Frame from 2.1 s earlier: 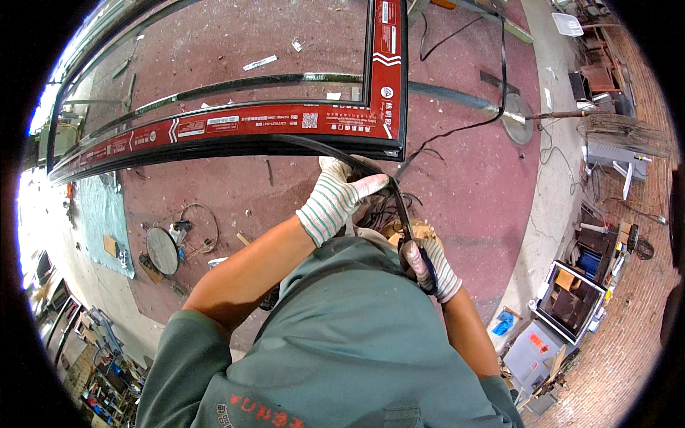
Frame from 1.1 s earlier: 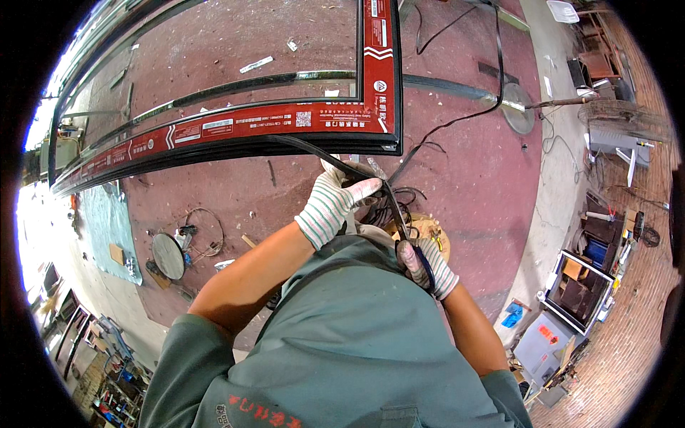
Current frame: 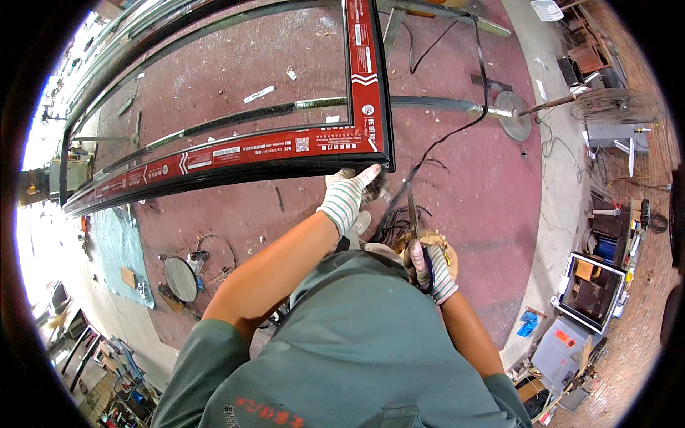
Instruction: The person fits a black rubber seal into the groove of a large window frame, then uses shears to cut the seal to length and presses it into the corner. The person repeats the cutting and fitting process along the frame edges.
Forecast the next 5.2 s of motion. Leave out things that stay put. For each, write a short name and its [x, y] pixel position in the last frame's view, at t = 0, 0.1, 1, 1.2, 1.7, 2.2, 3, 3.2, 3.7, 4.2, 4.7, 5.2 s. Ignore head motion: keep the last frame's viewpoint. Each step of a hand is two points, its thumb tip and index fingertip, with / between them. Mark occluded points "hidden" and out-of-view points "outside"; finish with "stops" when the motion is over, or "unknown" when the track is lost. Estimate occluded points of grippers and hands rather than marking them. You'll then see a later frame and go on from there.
black-handled metal shears: [416, 235] [416, 235] [414, 240] [414, 239] [414, 238] [407, 241] [416, 235] [416, 236] [420, 242] [420, 244] [423, 243] [428, 246]
black rubber seal strip: [337, 167] [337, 163] [335, 167] [332, 167] [343, 162] [347, 164] [352, 160] [351, 161] [355, 161] [353, 163] [350, 162] [346, 160]
left hand: [376, 166]/[373, 166] [377, 162]/[373, 163] [367, 186]/[365, 159] [351, 185]/[352, 166] [354, 169]/[360, 162] [362, 175]/[365, 166] [373, 165]/[356, 104] [373, 165]/[354, 103] [373, 160]/[367, 109] [373, 160]/[366, 110] [368, 157]/[370, 117] [361, 155]/[335, 115]

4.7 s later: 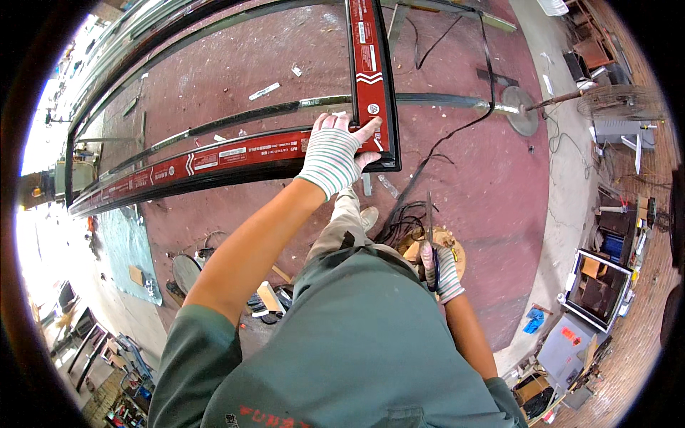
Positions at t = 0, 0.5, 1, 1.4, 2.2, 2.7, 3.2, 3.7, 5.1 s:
black rubber seal strip: [356, 160] [350, 163] [340, 162] [331, 161] [318, 160] [321, 159] [327, 158] [333, 157] [291, 163]
left hand: [374, 156]/[376, 116] [367, 154]/[340, 113] [352, 157]/[331, 115] [350, 157]/[330, 114] [335, 157]/[323, 118] [326, 160]/[314, 119] [317, 160]/[305, 120] [304, 161]/[288, 122] [292, 163]/[275, 124]
right hand: [420, 244]/[420, 258] [422, 248]/[423, 256] [421, 246]/[418, 258] [423, 246]/[422, 257] [419, 244]/[421, 249] [425, 242]/[426, 251] [426, 242]/[423, 251] [419, 247]/[424, 251] [427, 235]/[432, 243]

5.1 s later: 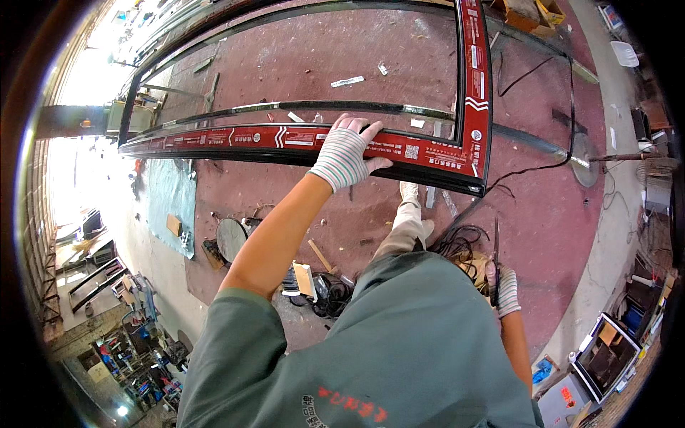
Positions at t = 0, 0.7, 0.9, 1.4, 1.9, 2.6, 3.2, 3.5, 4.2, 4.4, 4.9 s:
black-handled metal shears: [497, 262] [492, 270] [496, 260] [490, 272] [504, 265] [585, 155] [577, 135] [601, 150] [613, 64] [594, 29] outside
long black rubber seal strip: [520, 172] [520, 172] [520, 172] [520, 172] [520, 172] [561, 169] [548, 134] [574, 177] [564, 163] [556, 153] [578, 145]
left hand: [385, 163]/[377, 121] [363, 158]/[355, 120] [430, 172]/[421, 130] [450, 178]/[441, 138] [453, 178]/[445, 128] [463, 187]/[458, 136] [561, 134]/[553, 125] [602, 133]/[597, 135] [538, 267]/[531, 267] [515, 304]/[507, 306] [533, 375]/[532, 379]
right hand: [485, 262]/[485, 271] [484, 271]/[484, 277] [487, 264]/[487, 271] [485, 266]/[484, 268] [494, 259]/[490, 264] [570, 145]/[573, 155] [575, 150]/[564, 141] [603, 174]/[593, 174] [603, 56]/[603, 57] [585, 23]/[581, 24] outside

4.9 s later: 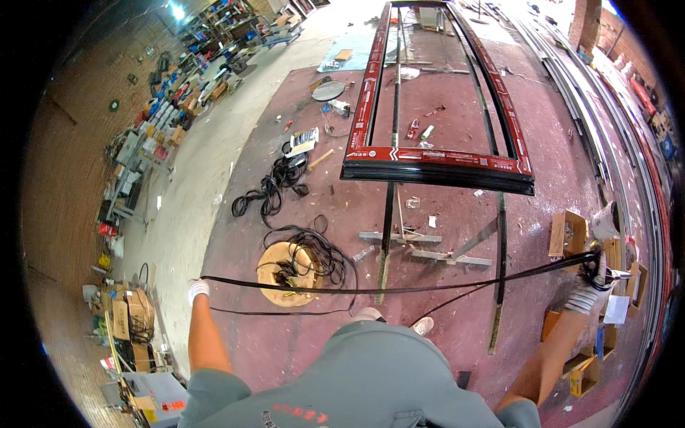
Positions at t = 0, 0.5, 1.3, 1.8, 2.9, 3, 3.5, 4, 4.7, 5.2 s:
black-handled metal shears: [604, 275] [614, 221] [455, 190] [511, 207] [479, 193] [475, 183] [470, 189] [452, 193] [453, 200] [449, 198]
long black rubber seal strip: [396, 290] [430, 278] [431, 274] [414, 243] [346, 224] [367, 218] [415, 187] [418, 193] [417, 200] [417, 201]
left hand: [200, 276]/[195, 282] [255, 252]/[245, 245] [419, 168]/[442, 183] [296, 217]/[304, 219] [289, 155]/[307, 156] [333, 153]/[341, 156] [411, 165]/[411, 162] [404, 167]/[408, 166] [397, 174]/[401, 175] [401, 178]/[404, 177]
right hand: [601, 252]/[598, 249] [598, 214]/[598, 210] [448, 220]/[447, 226] [505, 228]/[505, 230] [472, 208]/[472, 206] [465, 208]/[467, 208] [475, 196]/[472, 219] [455, 199]/[461, 221] [452, 219]/[463, 223] [457, 205]/[464, 228]

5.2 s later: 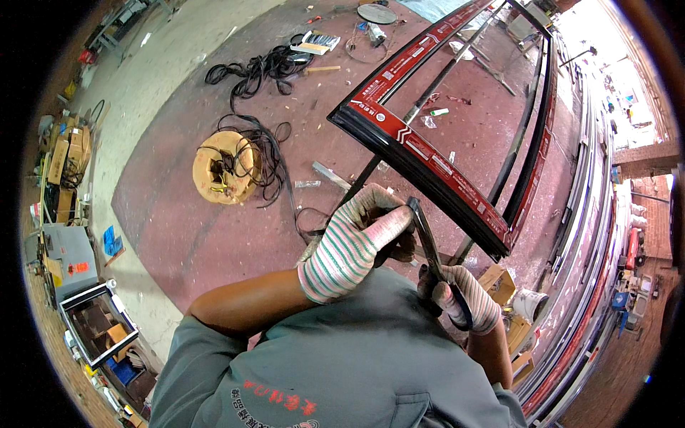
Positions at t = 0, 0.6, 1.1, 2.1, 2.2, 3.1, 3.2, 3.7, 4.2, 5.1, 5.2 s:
black-handled metal shears: [435, 262] [430, 260] [427, 261] [423, 268] [423, 268] [419, 278] [419, 277] [414, 275] [407, 271] [411, 257] [410, 257]
long black rubber seal strip: [396, 216] [391, 212] [390, 214] [388, 218] [388, 218] [384, 230] [383, 229] [377, 228] stops
right hand: [438, 292]/[425, 293] [431, 287]/[421, 290] [423, 291]/[421, 291] [423, 294]/[412, 293] [423, 295]/[412, 294] [406, 303]/[413, 308] [407, 301]/[412, 306] [411, 303]/[411, 304] [404, 294]/[411, 300] [407, 286]/[407, 284] [405, 286]/[407, 286]

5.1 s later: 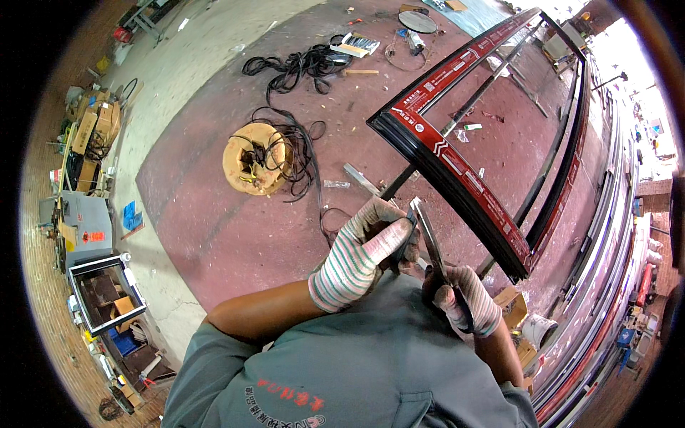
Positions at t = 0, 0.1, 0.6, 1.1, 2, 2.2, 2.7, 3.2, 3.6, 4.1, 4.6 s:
black-handled metal shears: [439, 269] [438, 269] [435, 269] [434, 270] [444, 276] [480, 237] [543, 235] stops
long black rubber seal strip: [407, 235] [407, 236] [404, 242] [404, 242] [399, 250] [401, 250] [436, 257] [456, 252] [446, 197] [432, 189] [430, 183]
left hand: [398, 225]/[402, 220] [400, 224]/[402, 219] [408, 224]/[408, 223] [407, 224]/[408, 221] [393, 227]/[414, 223] [392, 234]/[410, 225] [421, 247]/[433, 235] [447, 249]/[459, 236] [438, 205]/[447, 195] [444, 224]/[449, 229] [441, 197]/[447, 209]
right hand: [432, 296]/[430, 295] [430, 296]/[430, 297] [432, 296]/[430, 299] [427, 295]/[427, 301] [422, 297]/[426, 283] [466, 243]/[480, 247] [536, 241]/[539, 251] [508, 245]/[509, 235] [449, 217]/[450, 201] [411, 147]/[415, 138] [405, 130]/[415, 131]

